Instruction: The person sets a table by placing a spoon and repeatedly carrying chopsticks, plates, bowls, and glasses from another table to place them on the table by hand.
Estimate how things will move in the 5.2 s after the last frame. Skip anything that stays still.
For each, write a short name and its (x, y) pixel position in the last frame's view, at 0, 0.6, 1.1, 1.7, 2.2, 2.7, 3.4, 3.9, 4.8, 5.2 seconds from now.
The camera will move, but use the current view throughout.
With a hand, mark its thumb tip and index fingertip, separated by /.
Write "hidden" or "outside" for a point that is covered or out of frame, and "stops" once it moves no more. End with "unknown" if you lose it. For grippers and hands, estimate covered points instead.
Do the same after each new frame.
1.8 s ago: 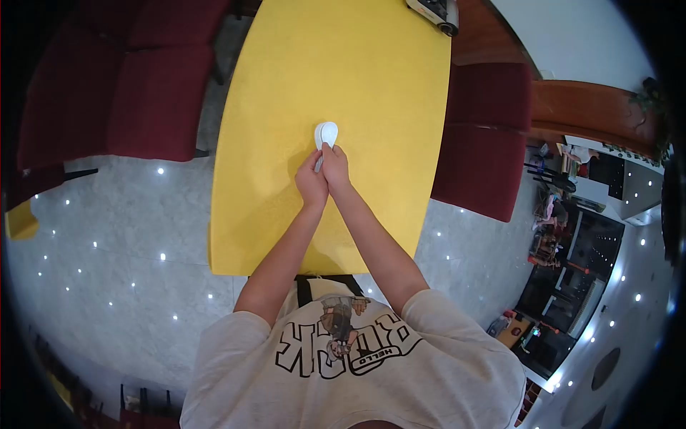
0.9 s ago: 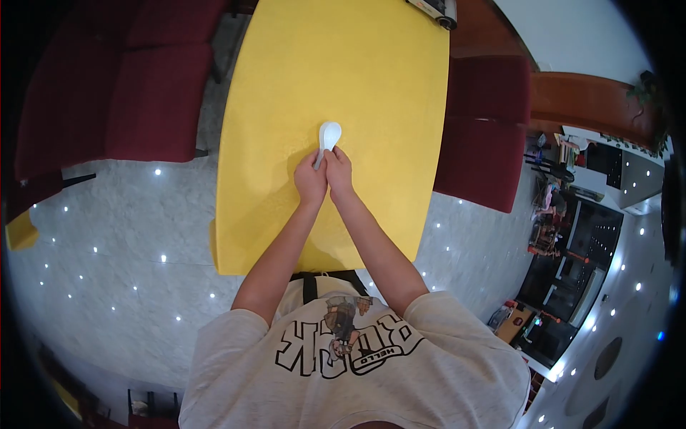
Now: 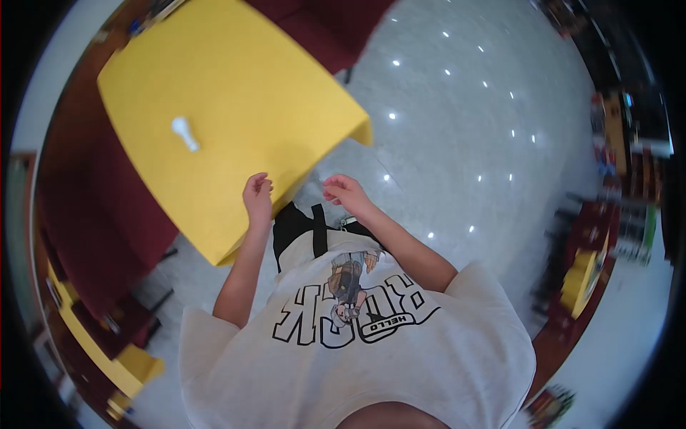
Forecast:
left hand: (267, 182)/(267, 176) (483, 234)/(483, 234) (525, 218)/(523, 220) (562, 260)/(561, 261) (567, 256)/(568, 256) (577, 274)/(576, 274) (587, 271)/(587, 271) (590, 260)/(590, 258) stops
right hand: (328, 189)/(325, 185) (481, 247)/(478, 244) (528, 254)/(527, 252) (556, 268)/(555, 266) (570, 279)/(569, 277) (572, 283)/(572, 282) (585, 282)/(585, 281) (586, 275)/(586, 274) (584, 270)/(583, 269) (588, 264)/(586, 263)

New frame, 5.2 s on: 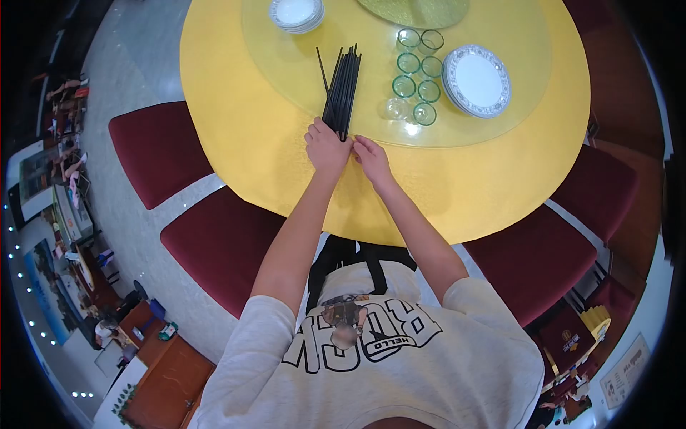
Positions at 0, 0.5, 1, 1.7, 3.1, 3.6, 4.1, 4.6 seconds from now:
bundle of black chopsticks: (341, 97) (339, 110) (341, 115) (354, 132) (255, 394) (285, 413) (276, 423) (274, 427)
left hand: (345, 140)/(318, 122) (350, 154)/(324, 144) (352, 158)/(327, 129) (359, 193)/(355, 168) (240, 386)/(245, 385) (278, 410)/(282, 410) (273, 421)/(275, 421) (272, 424)/(275, 424)
right hand: (355, 145)/(356, 138) (354, 146)/(351, 145) (341, 135)/(338, 140) (343, 146)/(348, 148) (284, 394)/(286, 390) (301, 411)/(301, 409) (281, 419)/(278, 417) (277, 424)/(277, 422)

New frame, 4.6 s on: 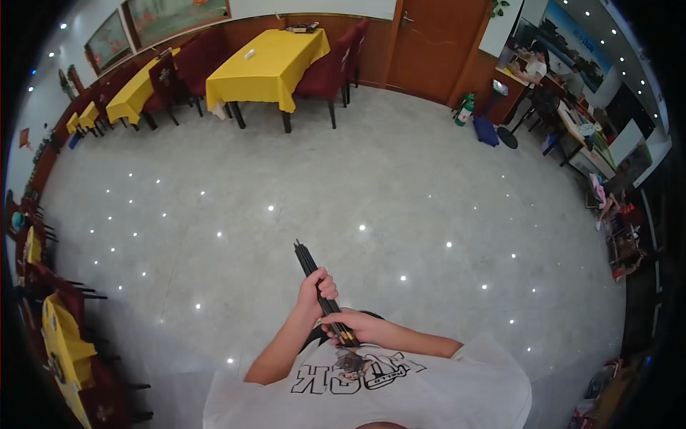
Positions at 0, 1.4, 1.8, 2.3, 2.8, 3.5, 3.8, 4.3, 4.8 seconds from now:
bundle of black chopsticks: (324, 294) (262, 76) (265, 64) stops
left hand: (324, 268)/(321, 281) (262, 67)/(261, 69) (265, 60)/(266, 62) (263, 63)/(263, 67) (266, 59)/(267, 62) (265, 59)/(267, 60) (265, 58)/(265, 60) (254, 64)/(257, 59) (256, 65)/(260, 58)
right hand: (326, 321)/(330, 326) (260, 76)/(262, 78) (262, 60)/(263, 61) (263, 66)/(263, 66) (263, 64)/(267, 64) (264, 60)/(269, 60) (266, 62)/(270, 62) stops

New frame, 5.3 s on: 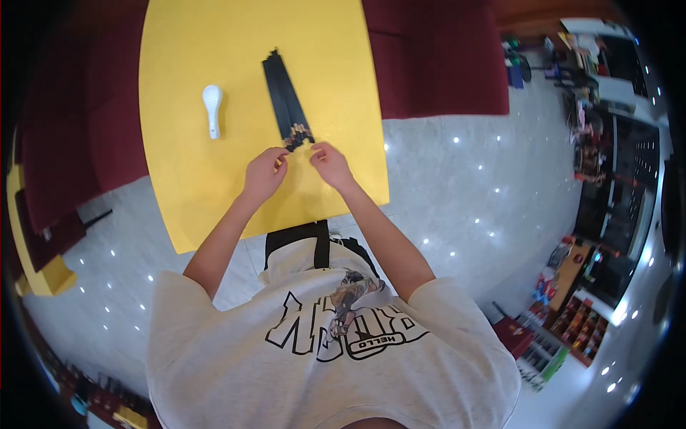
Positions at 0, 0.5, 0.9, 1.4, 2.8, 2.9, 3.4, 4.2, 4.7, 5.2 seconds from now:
left hand: (285, 165)/(285, 153) (395, 267)/(397, 264) (404, 342)/(405, 341) (446, 329)/(446, 328) (475, 352)/(474, 352) (477, 357)/(476, 357) (471, 371)/(470, 371) (473, 376)/(472, 376) stops
right hand: (313, 157)/(314, 148) (402, 291)/(404, 282) (397, 349)/(397, 346) (439, 340)/(438, 337) (466, 367)/(465, 365) (469, 370)/(469, 369) (460, 378)/(460, 377) (465, 384)/(465, 384) stops

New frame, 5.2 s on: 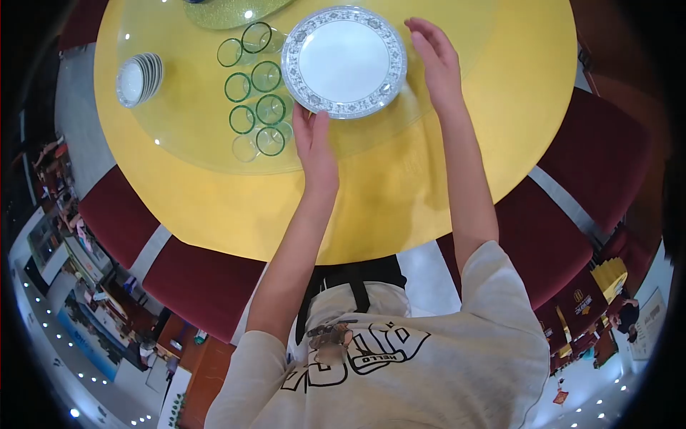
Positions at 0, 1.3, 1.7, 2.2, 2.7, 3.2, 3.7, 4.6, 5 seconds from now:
stack of white plates with patterned rims: (344, 62) (378, 94) (387, 134) (270, 396) (274, 408) (282, 404) (303, 411) (317, 412) (327, 414)
left hand: (323, 110)/(308, 98) (347, 97)/(333, 88) (358, 127)/(342, 113) (264, 357)/(254, 331) (280, 398)/(278, 389) (293, 399)/(291, 391) (316, 404)/(317, 399) (325, 410)/(326, 406) (335, 412)/(336, 408)
right hand: (415, 34)/(411, 24) (406, 67)/(407, 52) (421, 104)/(421, 84) (298, 364)/(296, 328) (267, 391)/(259, 380) (271, 388)/(268, 378) (295, 402)/(295, 396) (312, 407)/(312, 402) (324, 411)/(325, 407)

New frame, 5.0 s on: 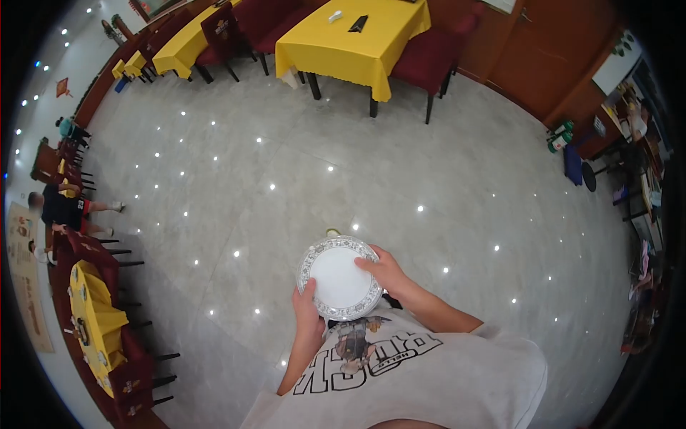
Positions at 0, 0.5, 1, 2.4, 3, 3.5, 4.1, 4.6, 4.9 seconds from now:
stack of white plates with patterned rims: (342, 278) (310, 105) (310, 41) (318, 16) (318, 15) (319, 3) hidden hidden hidden
left hand: (313, 281)/(314, 273) (289, 107)/(293, 111) (294, 44)/(296, 50) (312, 16)/(312, 19) (313, 18)/(308, 21) (308, 20)/(307, 22) (351, 116)/(342, 109) (420, 222)/(413, 208) (388, 310)/(389, 297)
right hand: (357, 260)/(355, 251) (328, 98)/(332, 100) (323, 40)/(325, 45) (326, 15)/(331, 18) (325, 14)/(332, 14) (339, 16)/(340, 17) (338, 128)/(335, 126) (367, 237)/(365, 233) (338, 309)/(339, 302)

